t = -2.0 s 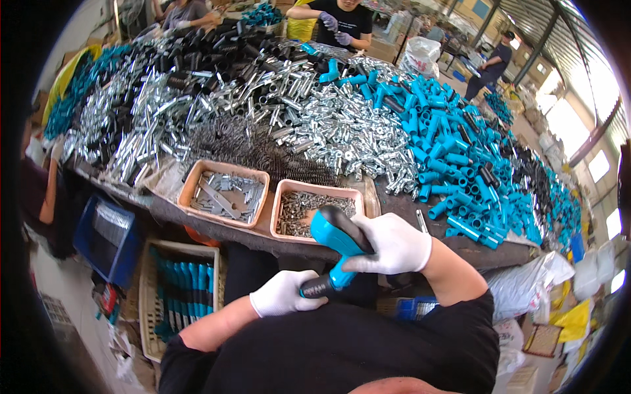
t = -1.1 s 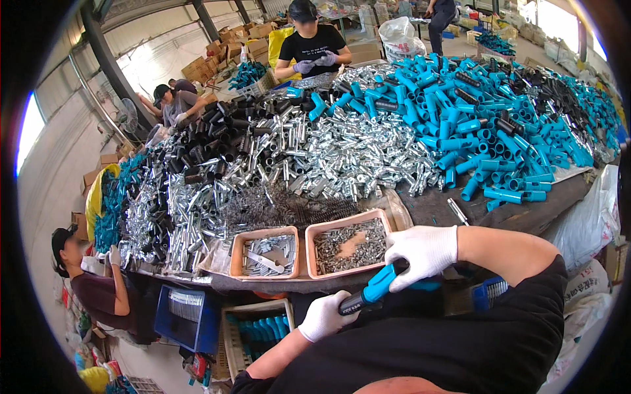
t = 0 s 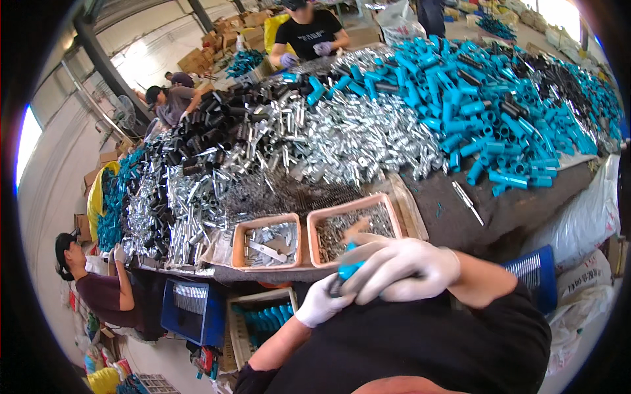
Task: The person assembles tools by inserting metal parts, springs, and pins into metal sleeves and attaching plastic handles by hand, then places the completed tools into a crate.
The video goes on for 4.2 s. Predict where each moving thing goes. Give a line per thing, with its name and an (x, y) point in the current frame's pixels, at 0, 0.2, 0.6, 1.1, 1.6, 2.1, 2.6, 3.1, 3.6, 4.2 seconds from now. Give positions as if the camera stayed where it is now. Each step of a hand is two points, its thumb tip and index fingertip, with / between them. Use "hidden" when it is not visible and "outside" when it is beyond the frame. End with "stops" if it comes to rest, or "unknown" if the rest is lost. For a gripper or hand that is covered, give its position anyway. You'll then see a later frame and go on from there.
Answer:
teal pistol-grip handle with black pad: (352, 258) (372, 236) (363, 247) (354, 260) (343, 260) (345, 266) (371, 255) (303, 323) (286, 325) (270, 326)
metal tool barrel with black and teal sleeve: (336, 287) (338, 286) (329, 292) (318, 298) (319, 292) (302, 285) (267, 281) (275, 276) (350, 290) (343, 300)
small silver metal insert: hidden hidden hidden hidden hidden hidden hidden hidden (389, 248) (381, 271)
left hand: (357, 295)/(354, 289) (355, 296)/(350, 288) (343, 299)/(339, 292) (343, 301)/(337, 293) (341, 299)/(335, 298) (309, 291)/(304, 279) (262, 287)/(259, 245) (280, 272)/(290, 270) (364, 292)/(363, 293) (364, 301)/(355, 292)
right hand: (385, 279)/(362, 280) (370, 249)/(350, 245) (369, 279)/(345, 271) (371, 255)/(349, 248) (378, 264)/(358, 255) (358, 289)/(354, 264) (376, 281)/(359, 270) (447, 168)/(446, 167) (397, 244)/(390, 236) (372, 284)/(369, 277)

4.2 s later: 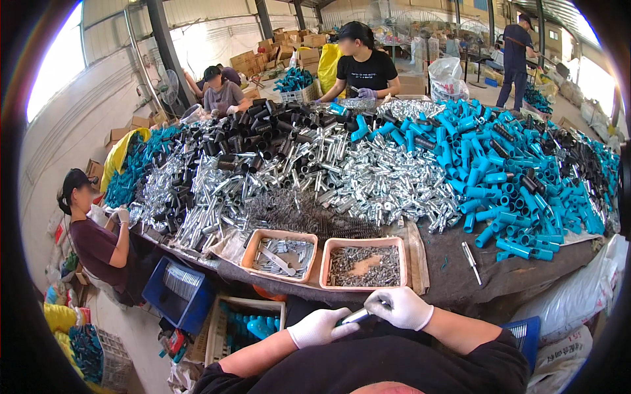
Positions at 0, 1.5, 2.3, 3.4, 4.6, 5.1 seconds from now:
teal pistol-grip handle with black pad: (261, 327) (257, 367) (265, 371) (323, 337) (365, 329) hidden
metal tool barrel with black and teal sleeve: (337, 323) (348, 368) (343, 372) (270, 304) (350, 329) hidden
small silver metal insert: (381, 304) (392, 361) (388, 362) hidden hidden hidden
left hand: (357, 328)/(350, 319) (368, 378)/(358, 363) (364, 380)/(354, 366) (240, 291)/(264, 292) (340, 317)/(344, 314) (381, 341)/(386, 323)
right hand: (369, 313)/(368, 307) (389, 367)/(387, 357) (385, 369)/(383, 356) (340, 352)/(334, 325) (372, 333)/(376, 327) (352, 338)/(353, 331)

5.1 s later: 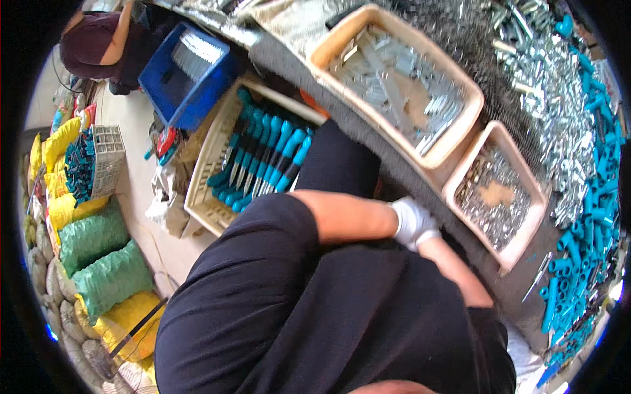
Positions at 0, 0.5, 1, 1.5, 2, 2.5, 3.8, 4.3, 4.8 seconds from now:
teal pistol-grip handle with black pad: hidden hidden hidden (446, 327) (328, 227) (308, 159) hidden (312, 147) (312, 147)
metal tool barrel with black and teal sleeve: hidden hidden hidden (397, 259) (287, 226) (282, 195) hidden hidden (291, 184)
left hand: (414, 248)/(432, 230) (410, 243)/(431, 224) (418, 255)/(441, 224) (328, 229)/(332, 216) (285, 220)/(284, 225) (292, 202)/(292, 202) (318, 148)/(329, 130) (304, 136)/(303, 121) (291, 124)/(289, 108)
right hand: (389, 218)/(395, 208) (413, 197)/(419, 187) (421, 222)/(431, 210) (464, 322)/(479, 283) (324, 222)/(333, 205) (331, 205)/(341, 190) (347, 209)/(345, 201) (345, 209)/(343, 201) (345, 204)/(345, 197)

